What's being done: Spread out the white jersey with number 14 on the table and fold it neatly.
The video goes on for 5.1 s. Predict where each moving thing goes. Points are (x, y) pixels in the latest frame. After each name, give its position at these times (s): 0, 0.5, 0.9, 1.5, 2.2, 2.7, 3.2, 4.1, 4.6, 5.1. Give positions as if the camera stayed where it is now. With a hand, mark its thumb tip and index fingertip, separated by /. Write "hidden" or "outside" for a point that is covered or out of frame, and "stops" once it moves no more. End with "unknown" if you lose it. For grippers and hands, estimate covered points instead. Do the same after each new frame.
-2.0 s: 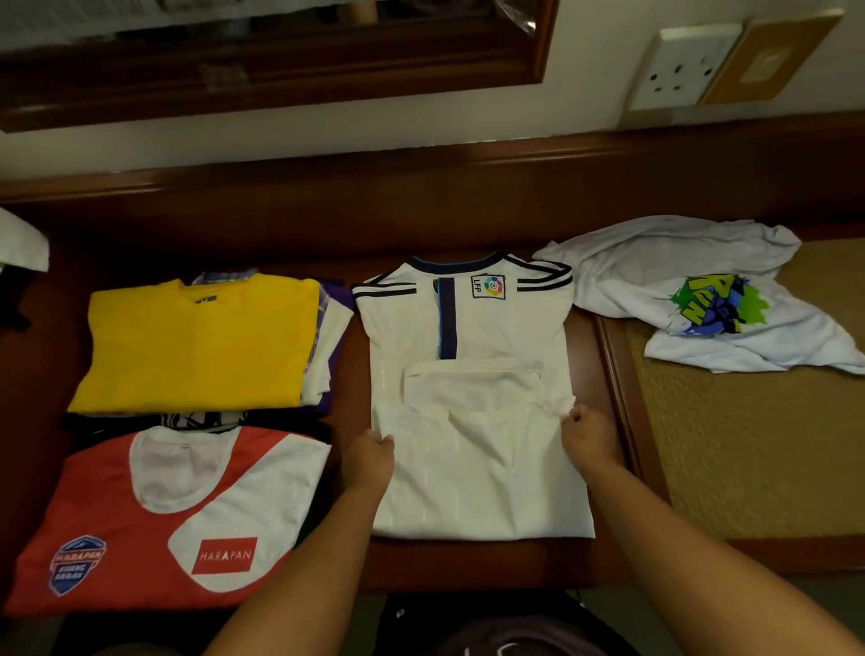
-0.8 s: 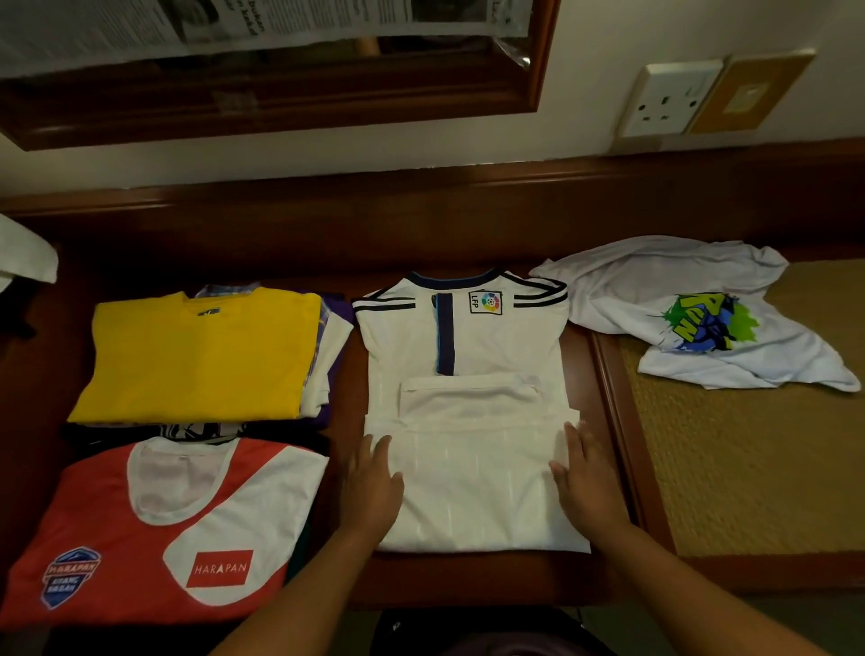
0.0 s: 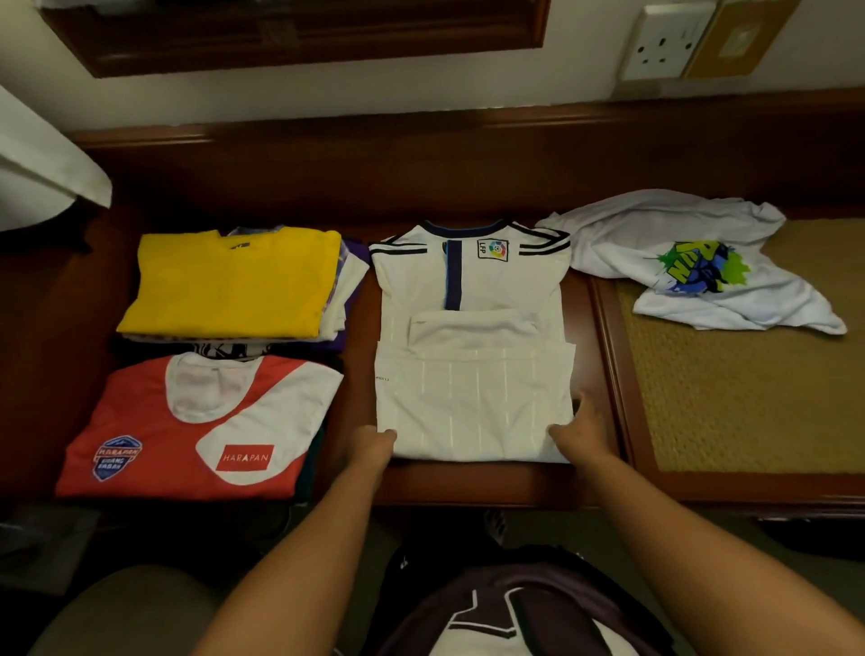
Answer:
white soccer jersey with navy trim: (473, 345) (474, 336) (475, 296) (473, 271) (472, 273) (468, 273) (469, 272) (480, 337) (478, 340) (453, 326)
left hand: (393, 432)/(386, 435) (383, 405)/(375, 399) (374, 332)/(379, 324) (378, 245)/(381, 244) (385, 232)/(388, 233) (444, 261)/(441, 243) (440, 270)/(432, 248) (396, 375)/(385, 359) (441, 345)/(440, 329) (503, 300)/(504, 304)
right hand: (550, 428)/(574, 400) (561, 404)/(582, 373) (567, 329)/(569, 312) (562, 236)/(555, 237) (550, 224)/(547, 231) (485, 263)/(488, 244) (497, 263)/(510, 242) (562, 371)/(570, 358) (552, 347)/(556, 336) (517, 326)/(518, 293)

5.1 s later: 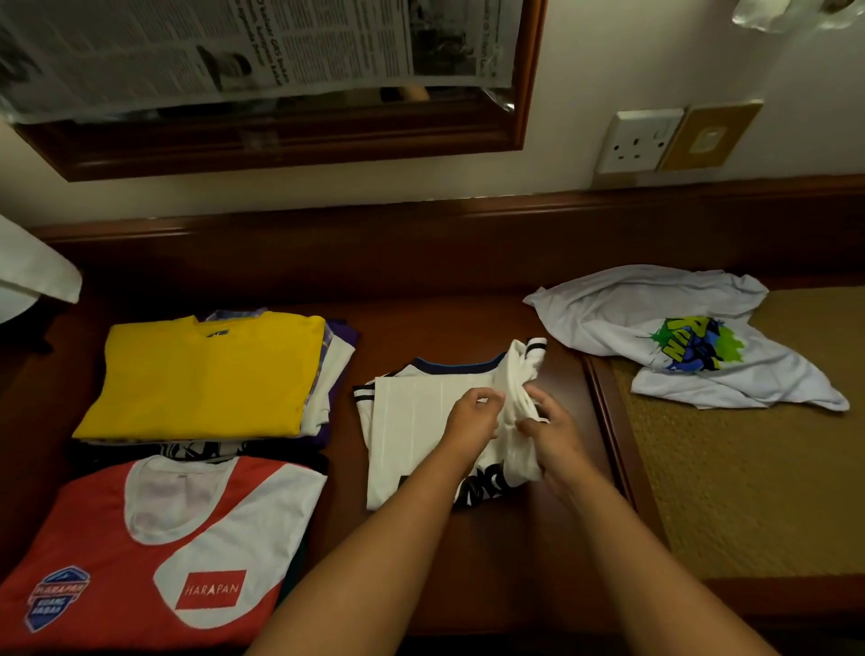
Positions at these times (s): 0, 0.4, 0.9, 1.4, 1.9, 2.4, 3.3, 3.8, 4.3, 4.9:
white soccer jersey with navy trim: (446, 422) (436, 425) (432, 417) (486, 378) (476, 437) (484, 442) (417, 451) (245, 496) (255, 510) (252, 505)
left hand: (499, 393)/(500, 396) (494, 393)/(500, 396) (510, 389)/(506, 392) (463, 349)/(491, 345) (375, 447)/(355, 442) (397, 430)/(392, 435) (268, 479)/(280, 435) outside/(21, 505) (9, 596)/(49, 542) (39, 567)/(59, 531)
right hand: (515, 421)/(514, 386) (521, 442)/(507, 406) (547, 456)/(526, 420) (570, 409)/(541, 430) (555, 442)/(566, 441) (559, 433)/(560, 428) (477, 454)/(487, 405) (237, 524)/(252, 469) (240, 582)/(252, 519) (257, 563)/(280, 529)

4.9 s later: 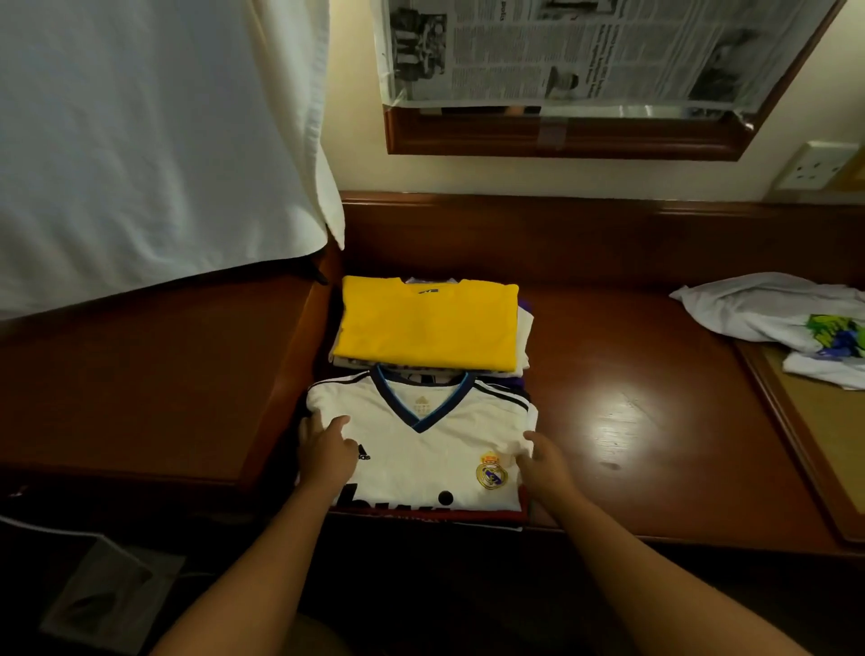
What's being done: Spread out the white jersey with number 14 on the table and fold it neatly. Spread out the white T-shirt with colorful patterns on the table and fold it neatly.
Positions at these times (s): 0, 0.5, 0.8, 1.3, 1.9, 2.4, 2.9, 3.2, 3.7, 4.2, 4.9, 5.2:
white soccer jersey with navy trim: (422, 448) (380, 441) stops
white T-shirt with colorful print: (797, 322) (797, 322) (797, 322) (797, 322) (792, 333) (791, 331) (826, 353) (761, 336) (788, 318) outside outside outside
left hand: (343, 441)/(345, 419) (541, 400)/(532, 380) (716, 381)/(703, 361) (824, 354)/(815, 346) (843, 373)/(834, 349) (847, 363)/(833, 352) (794, 341)/(799, 335) (746, 280)/(735, 281) outside/(851, 156) unknown
right hand: (518, 457)/(520, 438) (692, 423)/(683, 403) (835, 409)/(822, 392) outside outside outside outside outside outside outside unknown

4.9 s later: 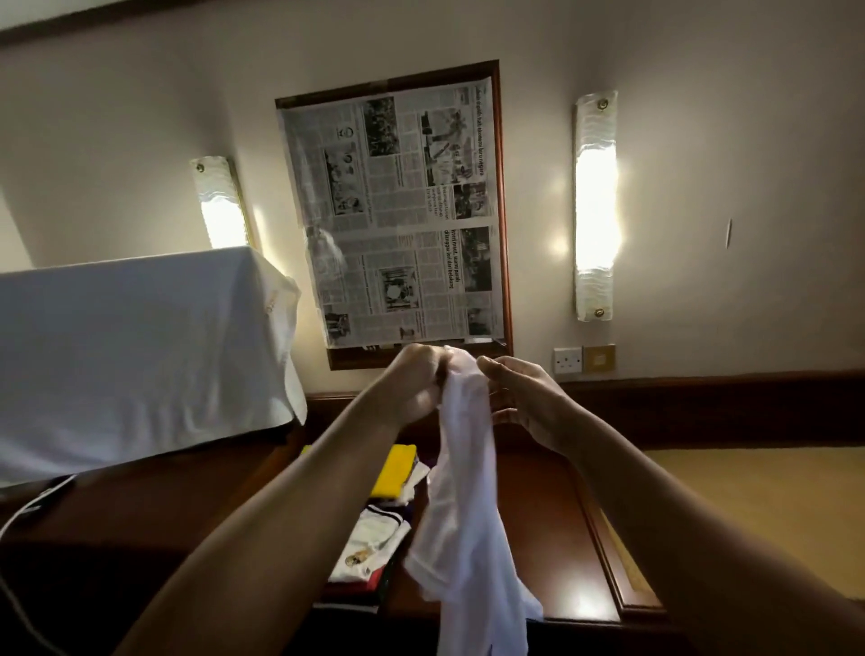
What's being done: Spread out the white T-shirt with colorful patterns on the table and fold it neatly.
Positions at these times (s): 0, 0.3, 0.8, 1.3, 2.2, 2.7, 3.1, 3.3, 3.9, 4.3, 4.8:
white T-shirt with colorful print: (466, 514) (476, 518) (478, 521) (452, 564) (538, 588) (542, 576) (527, 538) (529, 521) (519, 501) (519, 502) (516, 514)
left hand: (453, 357)/(473, 361) (427, 374)/(451, 390) (434, 492)/(434, 510) (379, 439)/(387, 446) (423, 472)/(434, 464) (443, 488)/(448, 486) (438, 466)/(447, 471) (447, 450)/(448, 458) (441, 447)/(442, 451) (452, 446)/(448, 440) (469, 522)/(465, 510)
right hand: (475, 365)/(470, 382) (476, 370)/(465, 382) (489, 370)/(499, 359) (563, 431)/(552, 437) (653, 468)/(636, 475) (640, 482)/(637, 494) (610, 477)/(607, 474) (610, 460)/(605, 461) (574, 445)/(571, 445) (570, 447)/(568, 440) (568, 520)/(567, 517)

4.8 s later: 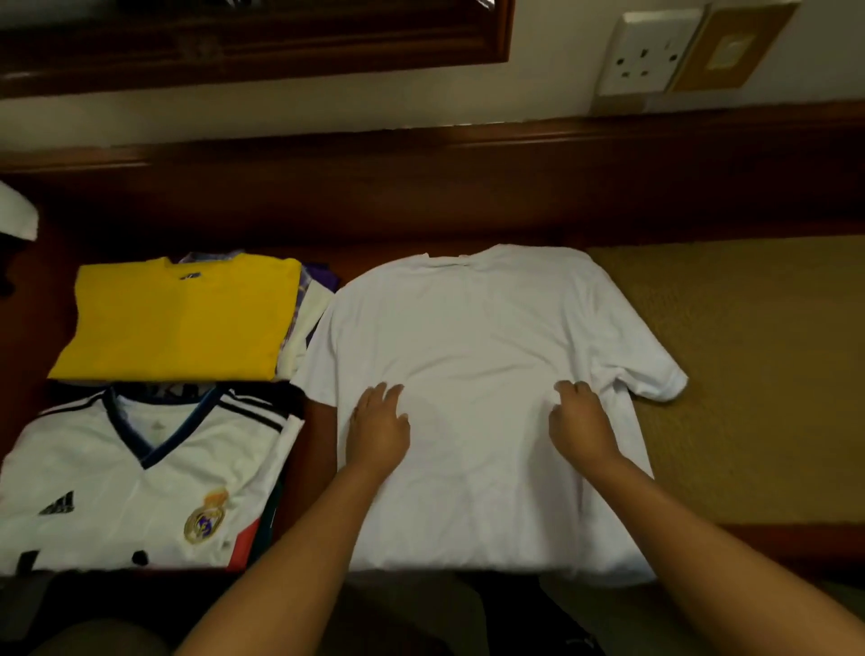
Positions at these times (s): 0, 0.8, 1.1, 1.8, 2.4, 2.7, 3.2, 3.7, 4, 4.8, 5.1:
white T-shirt with colorful print: (480, 408) (479, 457) (489, 477) (483, 460) (486, 444) (481, 440) (496, 462) outside outside (515, 470) (522, 402)
left hand: (401, 414)/(395, 385) (331, 531)/(326, 515) (317, 530)/(321, 497) (386, 563)/(396, 510) (353, 387)/(350, 366) (363, 343)/(347, 311) (358, 382)/(344, 380) unknown
right hand: (564, 409)/(561, 394) (628, 521)/(619, 497) (685, 526)/(677, 514) (584, 530)/(594, 510) (571, 353)/(570, 342) (540, 323)/(551, 301) (641, 321)/(622, 326) outside outside (679, 317)/(680, 326) (622, 261)/(646, 277)

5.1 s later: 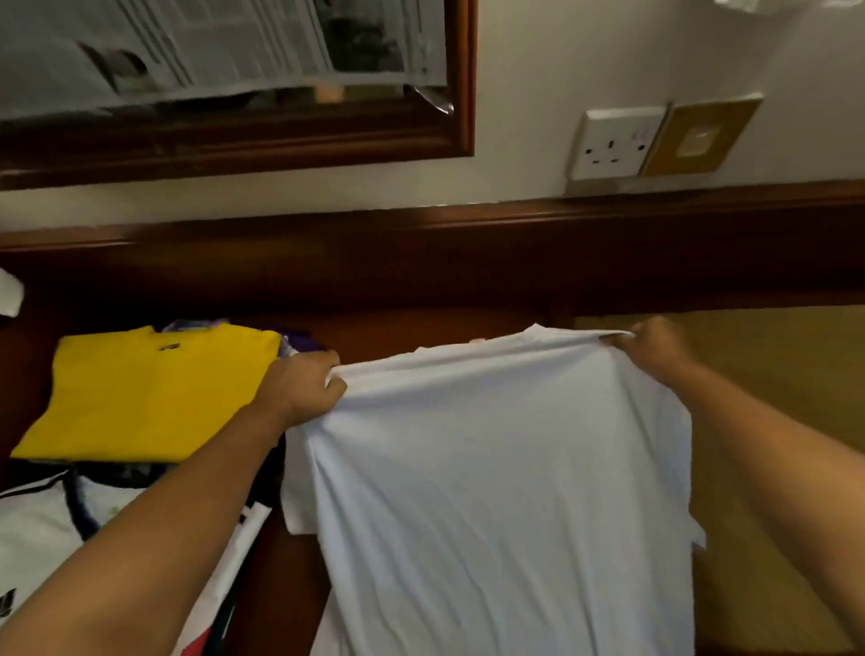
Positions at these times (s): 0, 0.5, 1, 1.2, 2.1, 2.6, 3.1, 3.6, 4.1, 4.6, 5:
white T-shirt with colorful print: (500, 494) (502, 453) (492, 473) (487, 476) (456, 475) (472, 477) (511, 463) (491, 456) (498, 460) (499, 455) (499, 472)
left hand: (342, 375)/(332, 373) (354, 335)/(349, 316) (378, 459)/(363, 445) (326, 475)/(310, 463) (296, 475)/(297, 463) (398, 457)/(403, 438) (368, 359)/(378, 342) (362, 343)/(368, 345) (349, 343)/(357, 346) (382, 358)/(384, 335) (382, 364)/(381, 335)
right hand: (605, 338)/(629, 356) (607, 312)/(610, 298) (556, 440)/(567, 428) (459, 426)/(465, 408) (310, 370)/(311, 369) (430, 337)/(416, 329) (443, 418)/(476, 427) (454, 375)/(459, 364) (458, 394)/(443, 384) (432, 393)/(452, 368) (435, 407)/(451, 386)

